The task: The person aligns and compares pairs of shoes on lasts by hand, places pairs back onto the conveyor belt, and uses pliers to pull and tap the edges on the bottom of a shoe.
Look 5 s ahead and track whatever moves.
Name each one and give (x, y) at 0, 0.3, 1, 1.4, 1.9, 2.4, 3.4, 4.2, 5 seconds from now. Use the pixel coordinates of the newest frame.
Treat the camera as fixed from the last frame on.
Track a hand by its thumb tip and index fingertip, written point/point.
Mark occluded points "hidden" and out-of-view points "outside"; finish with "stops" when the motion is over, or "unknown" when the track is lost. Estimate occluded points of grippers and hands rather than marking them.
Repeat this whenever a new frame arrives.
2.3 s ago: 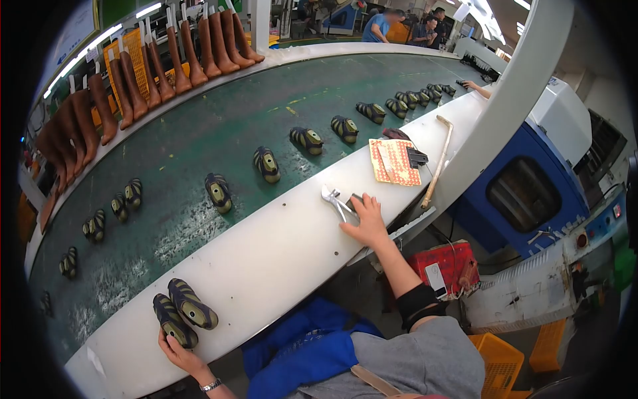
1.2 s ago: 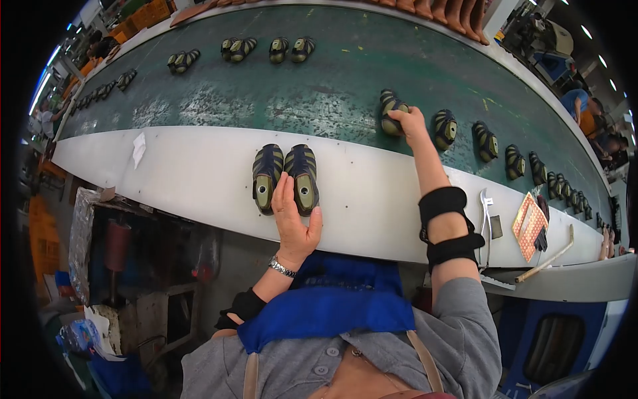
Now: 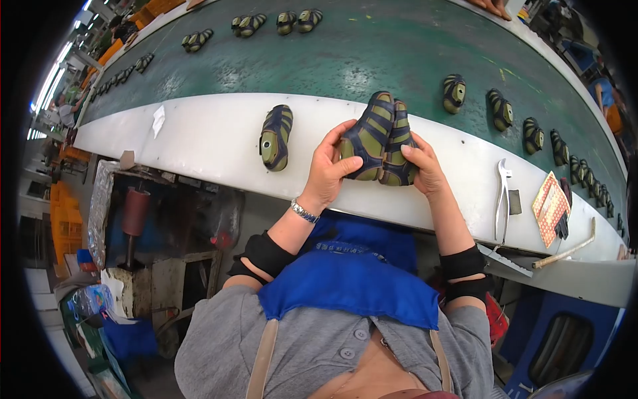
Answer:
navy and olive striped shoe on last: (367, 138) (363, 142) (365, 147) (368, 146) (375, 138) (373, 146) (367, 140) hidden (392, 148)
navy and olive striped shoe on last: (399, 145) (398, 144) (401, 148) (404, 148) (417, 143) (417, 145) (440, 159) (452, 187) (470, 155)
left hand: (360, 157)/(350, 121) (365, 147)/(356, 128) (372, 143)/(367, 127) (377, 145)/(372, 129) (390, 159)/(363, 115) (385, 165)/(358, 124) (389, 160)/(352, 123) unknown
right hand: (403, 147)/(391, 130) (402, 148)/(390, 129) (400, 150)/(392, 134) (404, 148)/(394, 136) (407, 157)/(417, 121) (400, 159)/(418, 121) (424, 178)/(445, 127) (466, 211)/(436, 150) (450, 164)/(478, 146)

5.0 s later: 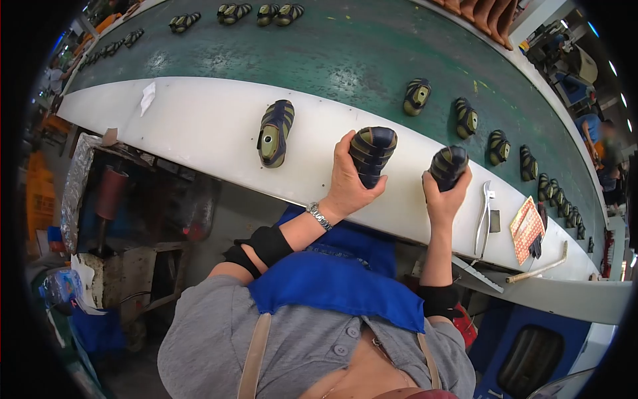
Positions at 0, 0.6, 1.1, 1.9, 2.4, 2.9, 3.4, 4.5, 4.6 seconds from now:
navy and olive striped shoe on last: (371, 155) (361, 146) (379, 126) (352, 140) (361, 149) (363, 151) (369, 161) (345, 32) (358, 24)
navy and olive striped shoe on last: (448, 167) (440, 163) (454, 188) (454, 188) (445, 173) (397, 148) (397, 145) (366, 30) (377, 23)
left hand: (381, 177)/(350, 132) (379, 174)/(348, 127) (371, 184)/(342, 130) (373, 175)/(343, 129) (376, 173)/(355, 143) (366, 173)/(355, 146) (342, 170)/(346, 154) (332, 168)/(328, 149) (333, 167)/(328, 148)
right hand: (427, 174)/(456, 160) (426, 167)/(455, 147) (376, 138)/(419, 106) (396, 151)/(422, 120) (440, 180)/(461, 169) (381, 160)/(398, 141) (375, 194)/(391, 159) (358, 53)/(375, 45) (362, 34)/(380, 29)

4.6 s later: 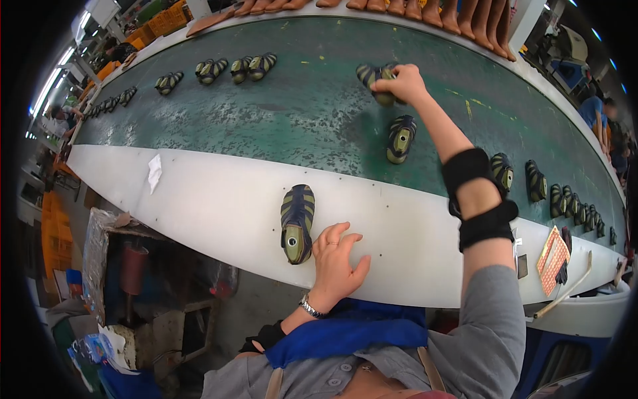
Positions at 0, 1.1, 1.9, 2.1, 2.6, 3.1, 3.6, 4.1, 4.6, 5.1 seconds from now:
navy and olive striped shoe on last: (372, 81) (413, 175) stops
navy and olive striped shoe on last: (392, 77) (448, 181) stops
navy and olive striped shoe on last: (401, 139) (416, 184) (383, 243) (381, 241) (383, 247) (386, 255) (396, 265) (387, 264) (390, 265) (396, 267)
navy and olive striped shoe on last: (487, 187) (487, 187) (456, 154) (451, 146) (450, 236) (425, 263) (431, 267) (430, 272) (431, 276) (552, 287)
left hand: (366, 258)/(359, 239) (371, 260)/(355, 230) (375, 260)/(384, 240) (372, 258)/(381, 236) (371, 261)/(379, 239) (382, 264)/(380, 248) (400, 292)/(380, 241) (408, 291)/(372, 250) (405, 293)/(372, 250) (406, 291)/(376, 255)
right hand: (375, 88)/(391, 76) (412, 216)/(431, 171) (447, 161)/(473, 143) (437, 152)/(462, 143) (449, 251)/(444, 221) (423, 279)/(423, 242) (421, 288)/(426, 239) (407, 286)/(444, 246) (414, 293)/(448, 245) (528, 293)/(570, 256)

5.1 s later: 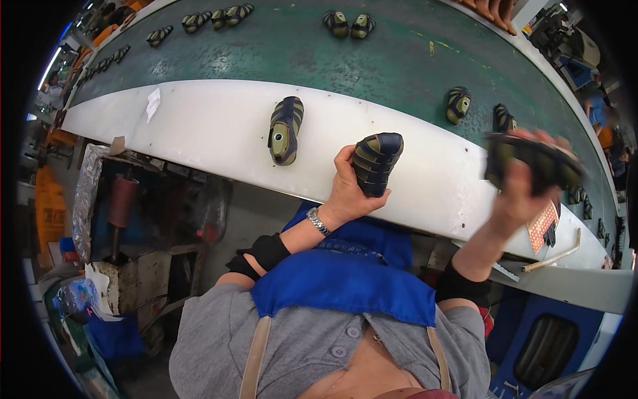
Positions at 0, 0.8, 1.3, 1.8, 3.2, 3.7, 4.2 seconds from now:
navy and olive striped shoe on last: (376, 163) (362, 149) (392, 162) (396, 177) (400, 146) (374, 136) (382, 128)
navy and olive striped shoe on last: (531, 165) (456, 171) (460, 176) (460, 176) (460, 176) (456, 170) (404, 122)
left hand: (387, 193)/(356, 146) (379, 185)/(349, 138) (383, 200)/(384, 163) (391, 229)/(404, 214) (392, 199)/(373, 141) (384, 168)/(361, 135) (363, 166)/(363, 144)
right hand: (506, 163)/(545, 141) (451, 185)/(466, 172) (382, 176)/(387, 138) (432, 207)/(380, 155) (373, 159)/(398, 143) (457, 185)/(473, 170) (366, 151)/(395, 126)

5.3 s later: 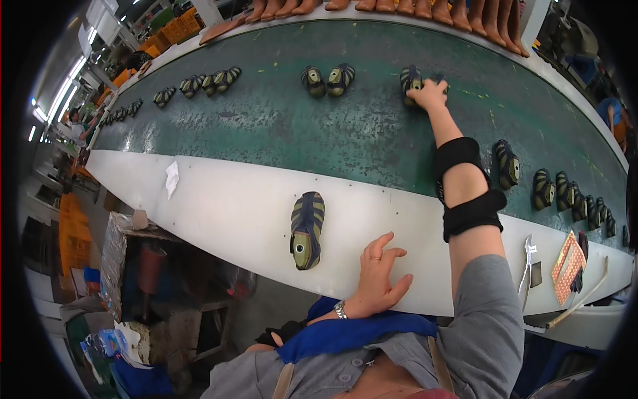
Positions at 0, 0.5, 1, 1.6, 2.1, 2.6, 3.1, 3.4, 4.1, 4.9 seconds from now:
navy and olive striped shoe on last: (411, 85) (414, 125) stops
navy and olive striped shoe on last: (437, 88) (440, 129) stops
navy and olive striped shoe on last: hidden (446, 156) (439, 218) (391, 260) (391, 259) (394, 269) (397, 271) (397, 271) (363, 272) (370, 264)
navy and olive striped shoe on last: (505, 164) (505, 164) (505, 164) (498, 166) (482, 196) (430, 269) (427, 273) (429, 273) (433, 290) (433, 283)
left hand: (408, 277)/(403, 254) (409, 277)/(405, 257) (410, 281)/(390, 240) (394, 274)/(377, 234) (389, 276)/(380, 237) (387, 282)/(387, 249) (396, 277)/(391, 256) (395, 278)/(388, 255) (430, 273)/(430, 232) (366, 273)/(350, 245)
right hand: (407, 91)/(424, 83) (430, 166)/(443, 140) (424, 235)/(435, 202) (492, 156)/(516, 141) (483, 205)/(486, 188) (425, 283)/(431, 253) (431, 272)/(431, 242) (431, 271)/(429, 244) (430, 283)/(430, 253) (436, 284)/(429, 251)

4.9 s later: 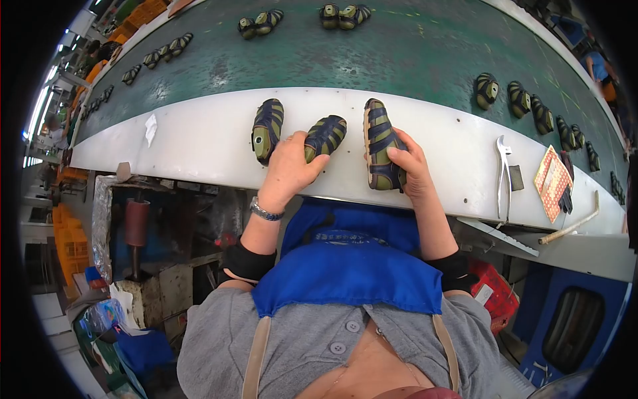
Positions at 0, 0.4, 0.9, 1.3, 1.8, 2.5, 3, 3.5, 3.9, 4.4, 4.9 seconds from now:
navy and olive striped shoe on last: (321, 141) (356, 127) (351, 134) (346, 132) (344, 134) (332, 125) (303, 136) stops
navy and olive striped shoe on last: (383, 146) (393, 142) (390, 141) (385, 136) (423, 132) (414, 174) (413, 184) (406, 148) (399, 187) (391, 189) (392, 186)
left hand: (322, 156)/(304, 132) (366, 155)/(334, 119) (365, 162)/(335, 120) (363, 161)/(328, 121) (362, 158)/(327, 117) (347, 154)/(314, 117) (351, 138)/(346, 108) outside/(552, 246) outside/(518, 381) outside/(505, 386) unknown
right hand: (389, 150)/(380, 129) (386, 161)/(390, 125) (370, 159)/(400, 117) (367, 149)/(400, 114) (404, 138)/(430, 120) (447, 181)/(379, 138) (446, 185)/(378, 160) (440, 186)/(371, 156) (431, 189)/(366, 163) (424, 193)/(362, 167) (421, 196)/(362, 169)

